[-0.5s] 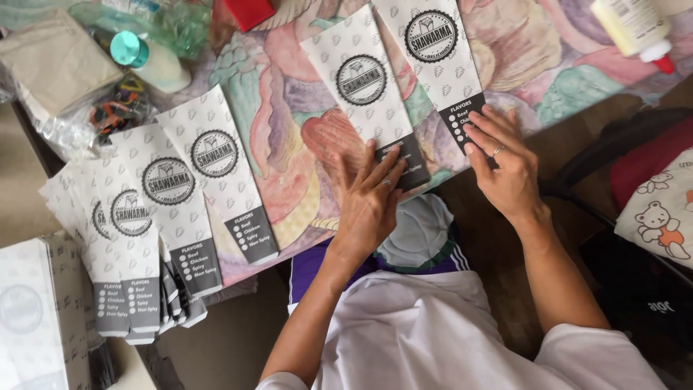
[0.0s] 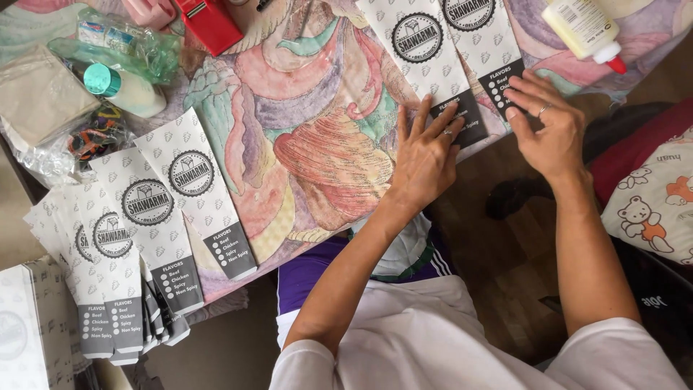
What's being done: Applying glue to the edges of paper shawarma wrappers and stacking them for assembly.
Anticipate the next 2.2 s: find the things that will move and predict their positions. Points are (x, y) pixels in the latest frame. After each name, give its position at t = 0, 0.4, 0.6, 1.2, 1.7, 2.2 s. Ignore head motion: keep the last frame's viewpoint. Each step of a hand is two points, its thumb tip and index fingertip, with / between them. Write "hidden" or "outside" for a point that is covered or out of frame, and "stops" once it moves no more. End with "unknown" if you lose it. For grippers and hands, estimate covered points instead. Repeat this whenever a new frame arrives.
white and black shawarma wrapper: (478, 27) (485, 26) (482, 25) (460, 41) stops
white and black shawarma wrapper: (199, 193) (199, 193) (199, 193) (208, 186) (284, 141) (286, 143)
left hand: (453, 146)/(460, 119) (471, 140)/(476, 113) (475, 138)/(478, 112) (249, 247)/(237, 224) (323, 225)/(317, 216) (328, 228)/(325, 224)
right hand: (509, 106)/(506, 92) (519, 98)/(514, 85) (517, 99)/(515, 85) (436, 148)/(435, 136) (327, 226)/(325, 222) (330, 220)/(333, 219)

